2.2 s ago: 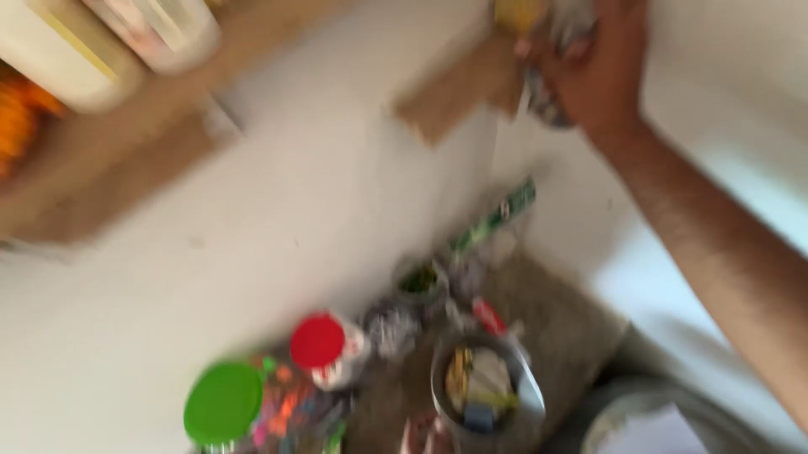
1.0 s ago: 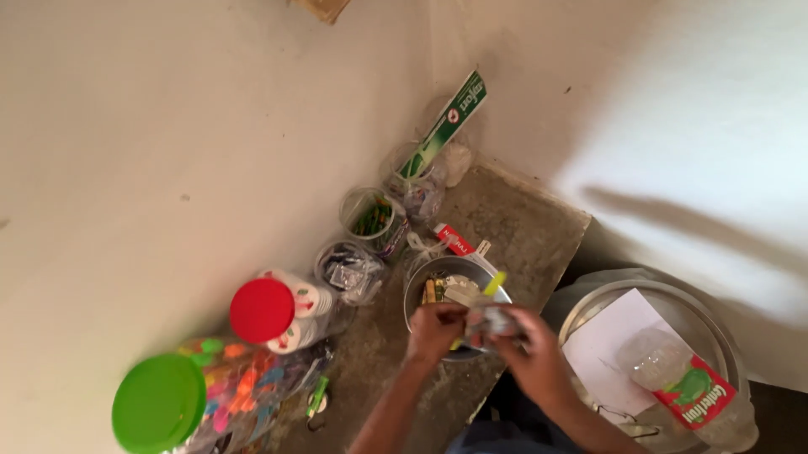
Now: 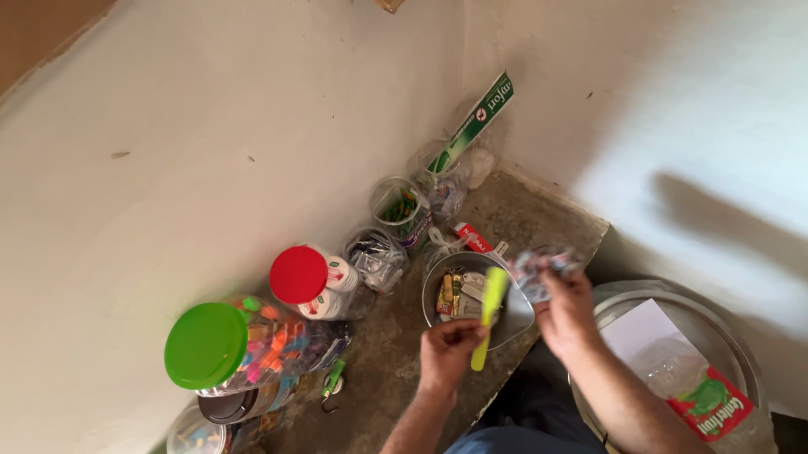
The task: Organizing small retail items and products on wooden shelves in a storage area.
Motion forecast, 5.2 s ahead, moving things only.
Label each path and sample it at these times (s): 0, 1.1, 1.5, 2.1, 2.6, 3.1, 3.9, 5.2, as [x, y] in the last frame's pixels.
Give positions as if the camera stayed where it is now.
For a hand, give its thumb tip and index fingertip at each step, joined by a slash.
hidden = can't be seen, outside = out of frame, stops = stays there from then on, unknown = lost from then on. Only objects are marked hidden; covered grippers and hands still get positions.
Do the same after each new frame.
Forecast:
multicolored knitted cloth: [545, 269] [552, 338] [554, 358] [555, 358] [577, 365] [556, 308] [488, 306] [497, 272]
yellow plastic spatula: [487, 318] outside outside outside stops
bunch of gold and yellow packets: [449, 294] [449, 294] [449, 294] [451, 287] [456, 290] [441, 289] [447, 293] [460, 309]
left hand: [482, 331]/[480, 323] [403, 22]/[399, 17] outside [460, 300]/[454, 289] [469, 296]/[453, 292] [446, 272]/[443, 279] [444, 276]/[440, 272] [457, 288]/[460, 267]

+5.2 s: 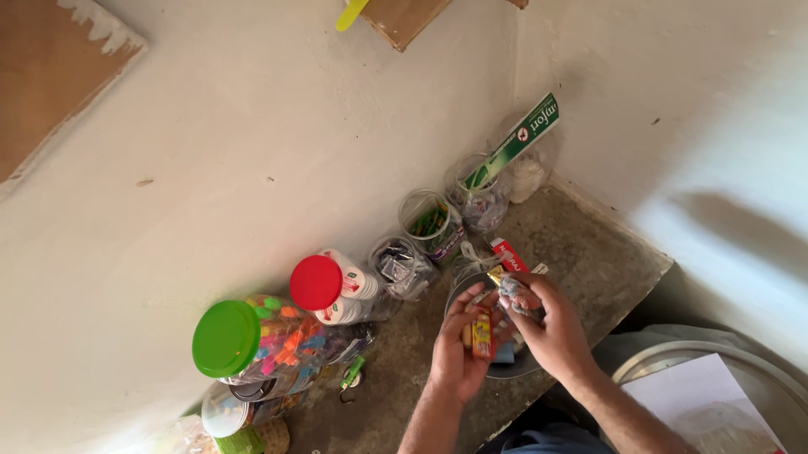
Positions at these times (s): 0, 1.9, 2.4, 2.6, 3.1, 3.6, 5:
multicolored knitted cloth: [519, 296] hidden hidden hidden [591, 362] [596, 373] [510, 327]
bunch of gold and yellow packets: [481, 323] [463, 85] outside outside [421, 18] stops
bunch of small white and green packets: [506, 318] [506, 318] [506, 318] [506, 318] [506, 318] [506, 325] [489, 329]
left hand: [474, 307]/[482, 284] [476, 104]/[479, 39] outside outside [379, 286]/[389, 277] [505, 327]/[515, 312] [479, 324]/[513, 314]

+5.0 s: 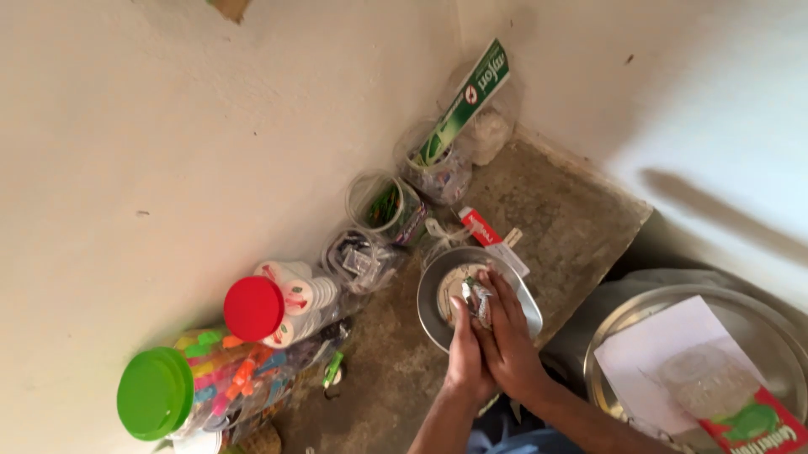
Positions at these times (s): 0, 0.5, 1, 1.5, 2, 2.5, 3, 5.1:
multicolored knitted cloth: [485, 304] [500, 329] [494, 292] [460, 325] [452, 283] [474, 278] [479, 340] hidden
bunch of small white and green packets: [470, 300] [460, 329] [432, 324] [427, 321] [416, 361] [414, 362] [425, 334] hidden
left hand: [453, 302]/[491, 285] [444, 302]/[471, 312] [441, 305]/[440, 304] [433, 312]/[440, 310] [426, 342]/[423, 345] [433, 344]/[433, 344] [459, 328]/[459, 320] outside
right hand: [480, 321]/[486, 276] [503, 345]/[494, 324] [490, 315]/[486, 298] [446, 336]/[453, 318] [473, 295]/[456, 277] [471, 290]/[472, 262] [469, 317]/[466, 321] unknown

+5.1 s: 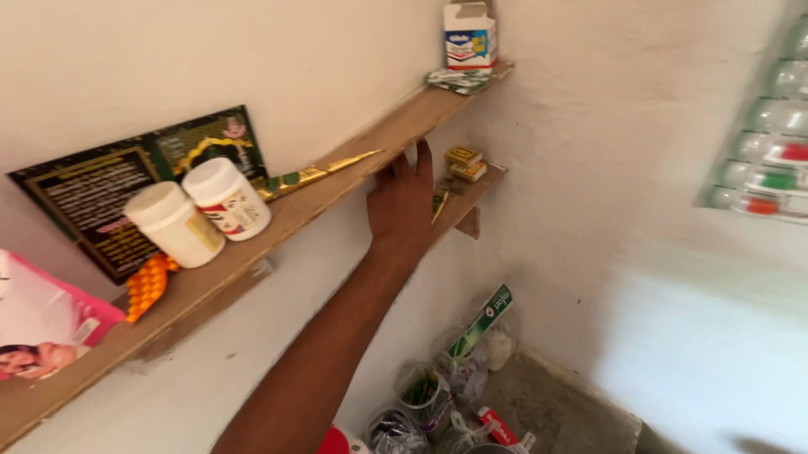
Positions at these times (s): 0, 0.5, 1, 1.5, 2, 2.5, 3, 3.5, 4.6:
multicolored knitted cloth: hidden hidden hidden outside outside outside [548, 442] outside outside
bunch of small white and green packets: hidden [430, 185] [408, 191] hidden hidden hidden hidden hidden hidden
left hand: [414, 187]/[414, 144] [445, 197]/[423, 169] [438, 293]/[418, 273] outside outside outside outside outside outside

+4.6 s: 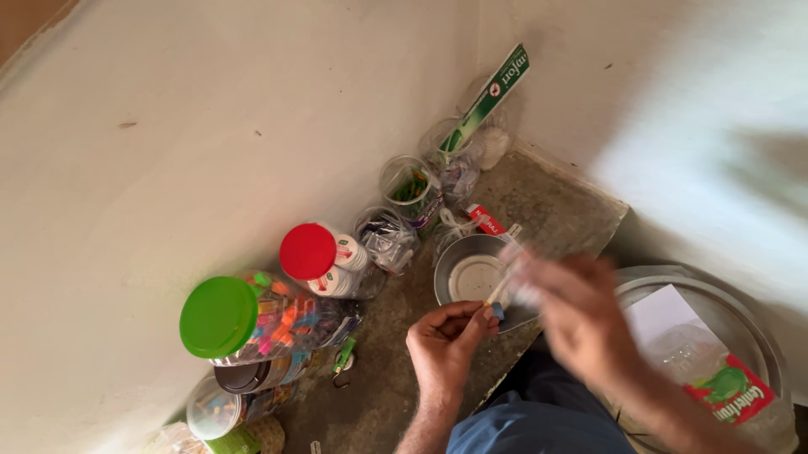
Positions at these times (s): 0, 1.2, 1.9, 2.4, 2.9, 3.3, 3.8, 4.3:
multicolored knitted cloth: [520, 272] [558, 266] [554, 271] [545, 288] [520, 309] [538, 301] [530, 313] [540, 299]
left hand: [480, 313]/[479, 304] [486, 317]/[468, 285] [484, 320]/[471, 298] [471, 313]/[471, 305] [487, 320]/[484, 313] [477, 317]/[481, 312] [475, 308]/[476, 301] [484, 311]/[486, 306]
right hand: [548, 300]/[518, 275] [559, 290]/[553, 246] [565, 292]/[550, 261] [548, 286]/[542, 264] [516, 311]/[503, 277] [572, 293]/[527, 260] [562, 295]/[534, 300] [587, 266]/[547, 262]

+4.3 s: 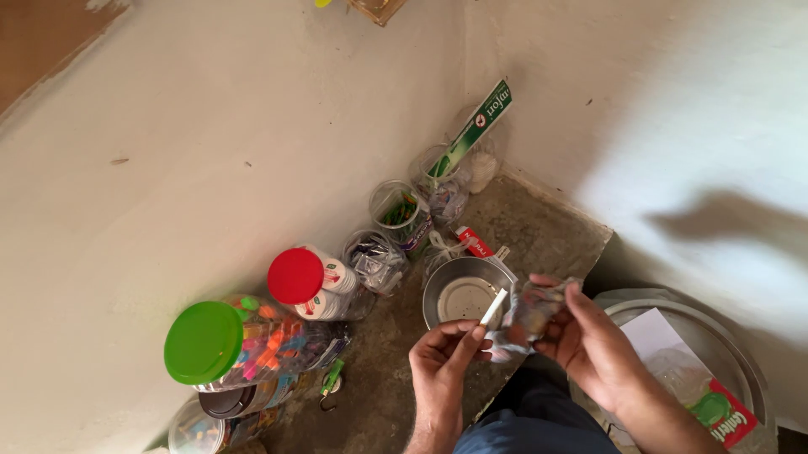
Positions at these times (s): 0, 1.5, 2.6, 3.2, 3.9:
multicolored knitted cloth: [530, 318] [546, 358] [559, 355] [582, 338] [561, 359]
white cigarette with orange filter: [492, 309] [517, 327] [515, 350] [507, 338] [483, 326]
left hand: [475, 331]/[477, 325] [490, 346]/[480, 332] [490, 362]/[491, 351] [479, 349]/[478, 338] [489, 339]/[489, 323]
right hand: [577, 285]/[537, 281] [518, 362]/[501, 327] [525, 370]/[515, 332] [566, 350]/[551, 331] [562, 328]/[525, 318]

